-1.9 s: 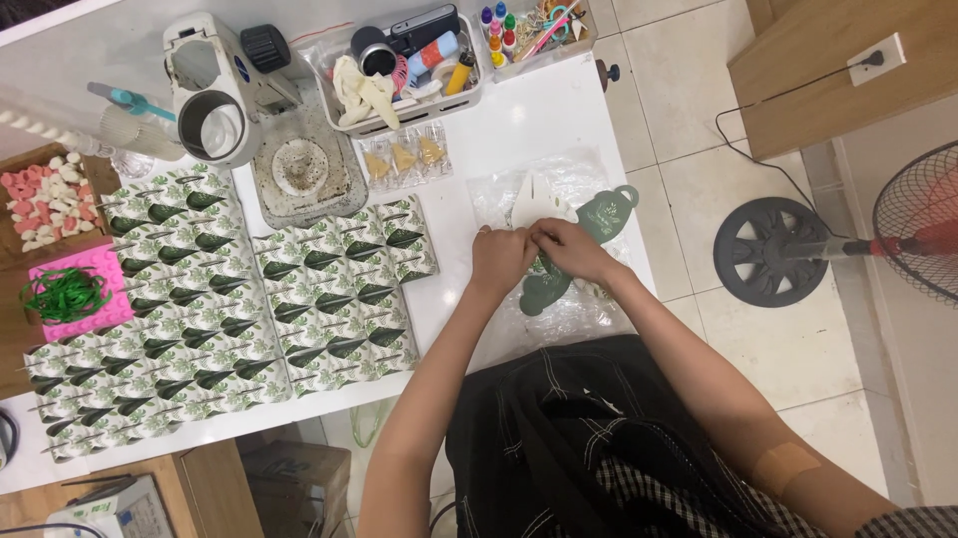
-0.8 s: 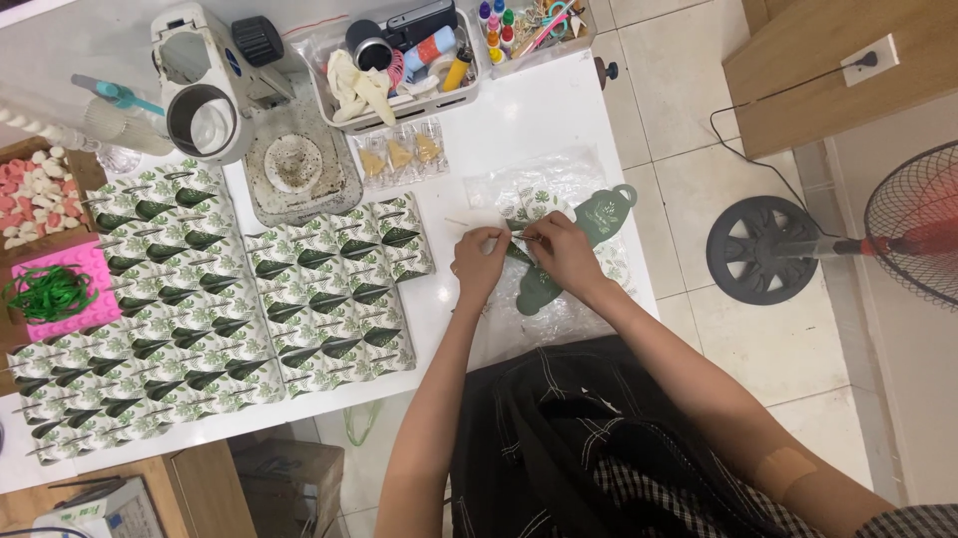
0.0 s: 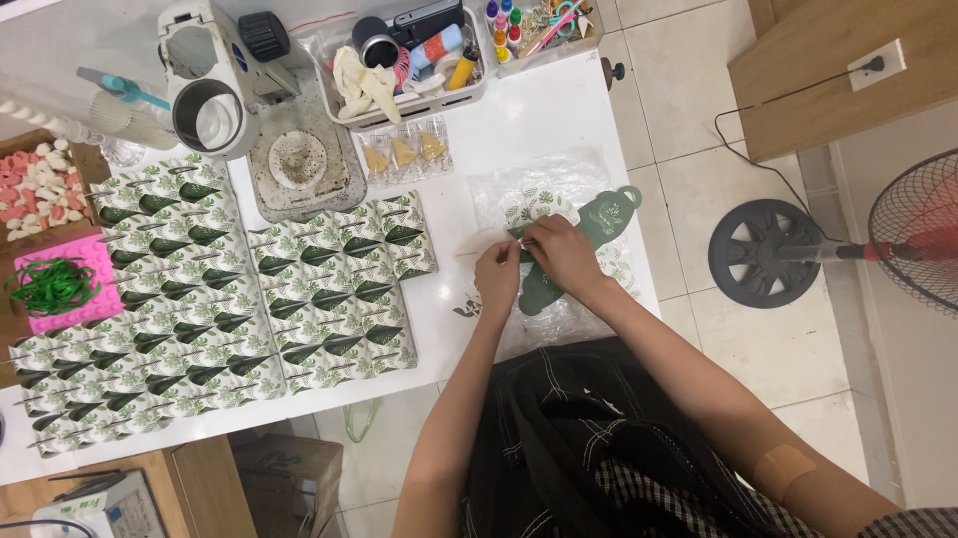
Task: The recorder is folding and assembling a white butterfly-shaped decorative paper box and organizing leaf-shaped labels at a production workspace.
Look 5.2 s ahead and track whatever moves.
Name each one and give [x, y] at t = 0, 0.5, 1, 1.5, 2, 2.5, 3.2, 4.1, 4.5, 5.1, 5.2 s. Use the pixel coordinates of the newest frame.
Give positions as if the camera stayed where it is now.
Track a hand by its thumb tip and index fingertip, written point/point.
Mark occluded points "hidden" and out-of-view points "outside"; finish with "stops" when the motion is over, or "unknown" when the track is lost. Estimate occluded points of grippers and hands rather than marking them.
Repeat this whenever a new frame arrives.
folded leaf-print paper box: [518, 248] [513, 246] [514, 251] [498, 253] [513, 252] [526, 259] [531, 265] [539, 261] [546, 252] [536, 239] [534, 238]
left hand: [515, 244]/[513, 244] [513, 245]/[490, 249] [482, 273]/[474, 261] [497, 279]/[498, 251] [514, 275]/[517, 250] [525, 278]/[527, 255] [524, 278]/[529, 256] [536, 266]/[533, 255] [531, 261]/[548, 242] [523, 248]/[528, 235] [523, 250]/[529, 237]
right hand: [529, 246]/[531, 240] [528, 244]/[527, 238] [523, 251]/[523, 246] [510, 256]/[504, 243] [533, 254]/[525, 241] [538, 263]/[533, 252] [540, 264]/[537, 255] [545, 266]/[549, 247] [549, 256]/[552, 244] [539, 234]/[539, 231] [539, 234]/[540, 229]

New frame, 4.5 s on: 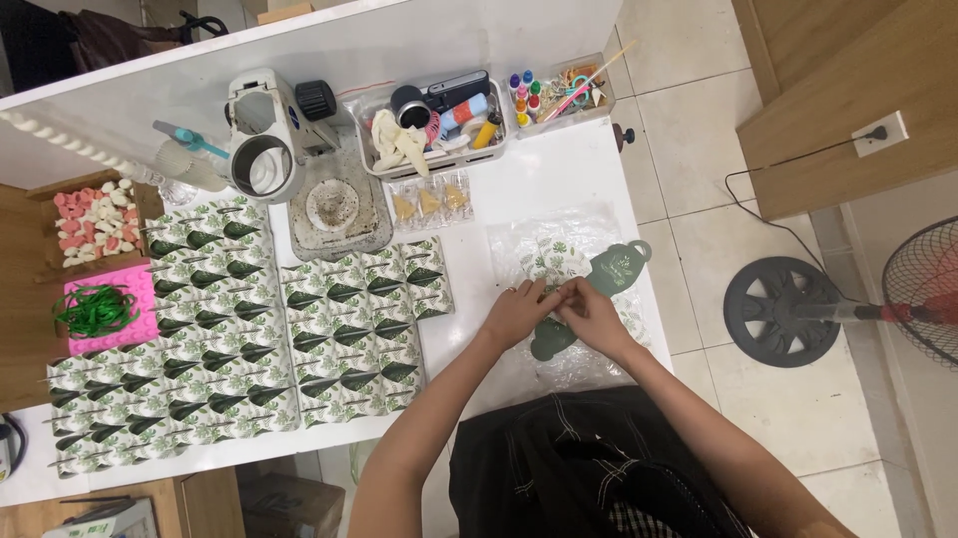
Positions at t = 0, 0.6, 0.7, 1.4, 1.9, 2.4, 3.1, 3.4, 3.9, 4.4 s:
folded leaf-print paper box: [555, 302] [546, 288] [544, 287] [543, 286] [545, 288] [546, 287] [545, 286] [551, 286] [553, 295] [522, 298]
left hand: [541, 310]/[557, 292] [533, 298]/[539, 285] [534, 299]/[539, 287] [534, 297]/[540, 282] [534, 296]/[539, 284] [539, 302]/[545, 284] [539, 300]/[540, 285] [543, 287]/[542, 284] [551, 279]/[539, 283] [470, 336]/[466, 337]
right hand: [558, 305]/[561, 294] [549, 284]/[549, 281] [549, 284]/[550, 280] [549, 283]/[553, 280] [552, 285]/[551, 280] [549, 287]/[555, 284] [548, 283]/[558, 279] [556, 283]/[560, 279] [553, 313]/[556, 276] [541, 291]/[530, 280]

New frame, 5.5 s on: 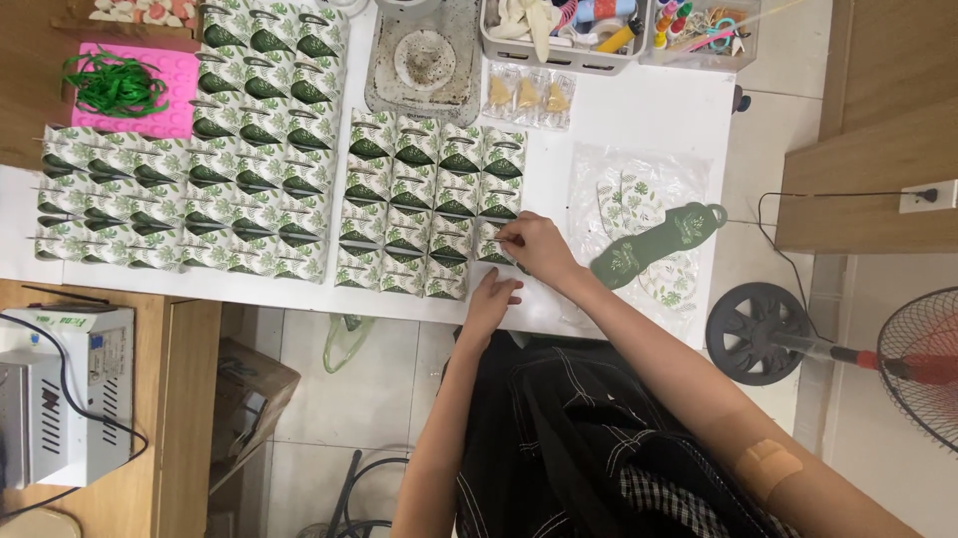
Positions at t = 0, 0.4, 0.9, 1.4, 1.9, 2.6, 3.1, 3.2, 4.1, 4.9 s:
green and leaf-print butterfly-shaped box blank: [654, 247] [654, 247] [654, 247] [649, 243] [638, 250] [672, 243] [624, 211] [619, 225] [621, 277] [565, 362]
left hand: [512, 281]/[498, 268] [513, 280]/[495, 261] [533, 282]/[521, 261] [552, 287]/[551, 276] [566, 288]/[567, 277] [702, 200]/[684, 171] [578, 174]/[567, 181] [569, 184]/[560, 189] [675, 211]/[668, 190] [586, 270]/[573, 241]
right hand: [503, 245]/[499, 236] [508, 246]/[499, 225] [611, 246]/[608, 234] [688, 233]/[730, 207] [688, 227]/[711, 221] [734, 184]/[728, 156] [757, 203]/[767, 154] [745, 190]/[754, 153] [683, 196]/[686, 173] [592, 272]/[587, 257]

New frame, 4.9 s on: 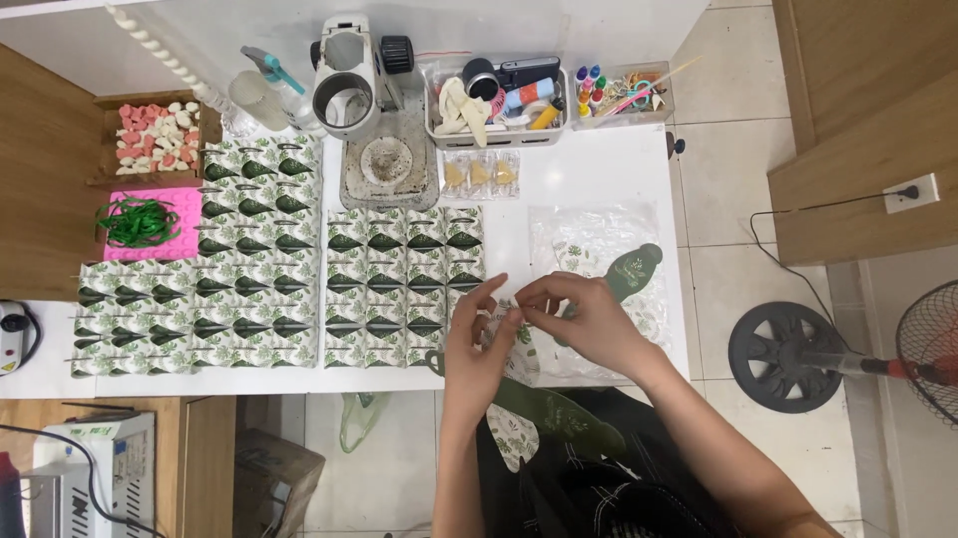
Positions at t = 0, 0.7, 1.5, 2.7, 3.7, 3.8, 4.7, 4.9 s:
green and leaf-print butterfly-shaped box blank: [521, 400] [481, 402] [436, 359] [554, 328] [553, 329] [551, 331] [552, 341] [551, 349]
left hand: [517, 314]/[505, 291] [470, 366]/[472, 356] [304, 359]/[306, 360] [541, 258]/[516, 215] [571, 261]/[559, 239] [570, 265]/[559, 239] [573, 267]/[565, 251] [568, 275]/[561, 262]
right hand: [524, 315]/[520, 302] [490, 363]/[483, 355] [524, 319]/[525, 312] [561, 242]/[563, 227] [574, 250]/[568, 233] [574, 250]/[569, 236] [582, 257]/[576, 239] [584, 260]/[577, 247]

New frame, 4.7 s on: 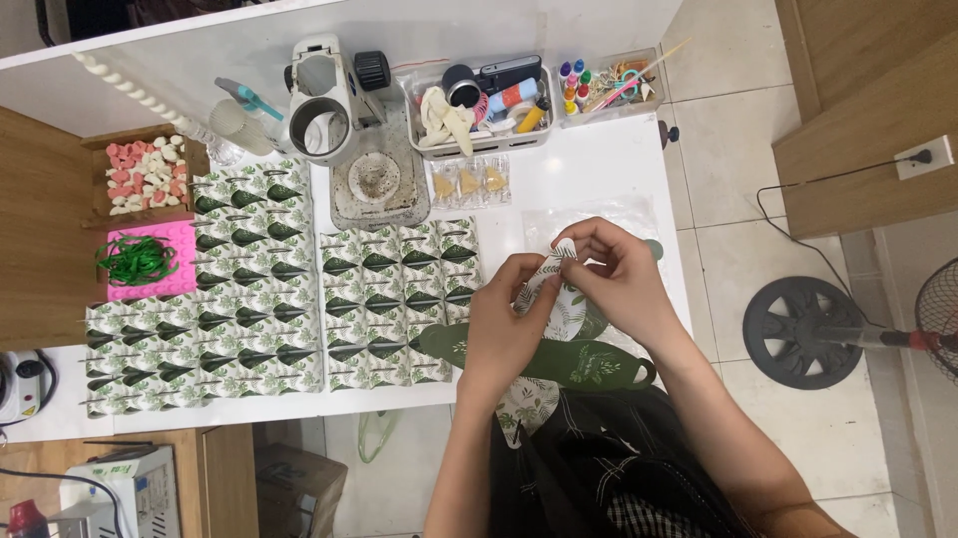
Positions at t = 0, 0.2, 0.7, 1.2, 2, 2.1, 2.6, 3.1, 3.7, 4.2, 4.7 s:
green and leaf-print butterfly-shaped box blank: [539, 357] [539, 365] [529, 376] [502, 392] [459, 404] [440, 372] [435, 311] [469, 233] [520, 267] [555, 320] [560, 331]
left hand: [555, 278]/[546, 262] [551, 286]/[544, 272] [541, 300]/[532, 285] [534, 329]/[518, 295] [459, 334]/[446, 307] [405, 320]/[400, 313] [343, 307]/[333, 316] [453, 308]/[400, 304] [549, 340]/[521, 319] [536, 280]/[515, 249] [540, 283]/[541, 274]
right hand: [566, 265]/[558, 247] [569, 267]/[560, 254] [561, 281]/[546, 264] [539, 289]/[531, 289] [632, 196]/[627, 194] [579, 244]/[579, 237] [525, 325]/[527, 321] [545, 266]/[540, 260] [587, 209]/[578, 203] [562, 261]/[543, 245] [555, 280]/[535, 261]

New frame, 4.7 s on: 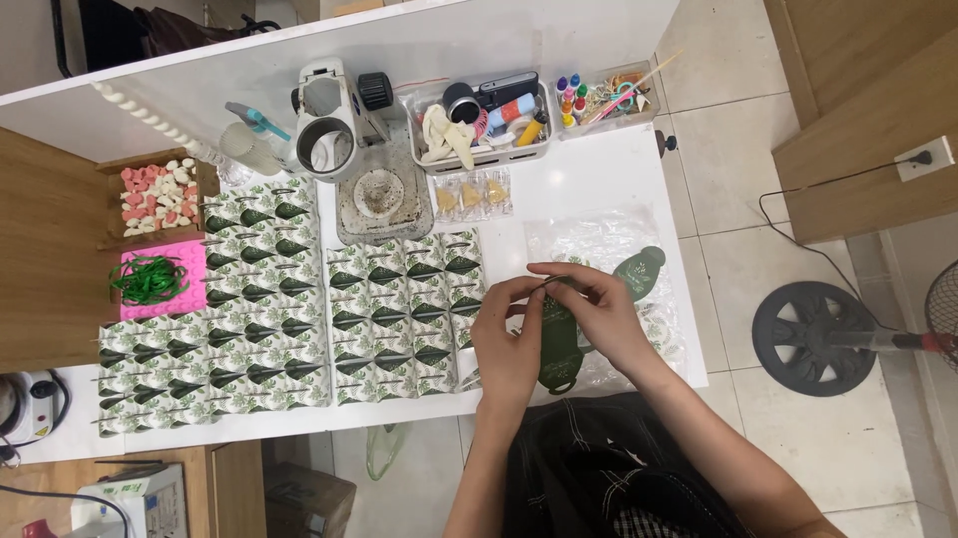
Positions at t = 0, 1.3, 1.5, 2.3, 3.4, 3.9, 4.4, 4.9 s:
green and leaf-print butterfly-shaped box blank: [558, 338] [557, 355] [558, 348] [399, 320] [483, 276] [507, 299] [508, 300] [517, 298]
left hand: [536, 291]/[537, 282] [546, 323]/[547, 311] [546, 323]/[545, 311] [302, 357]/[293, 361] [436, 294]/[401, 274] [524, 291]/[517, 271] [484, 290]/[504, 273] [524, 302]/[469, 260]
right hand: [551, 288]/[532, 270] [566, 311]/[551, 308] [562, 307]/[546, 299] [534, 320]/[532, 315] [544, 271]/[528, 269] [523, 299]/[510, 301] [512, 306]/[555, 238] [569, 254]/[603, 214]

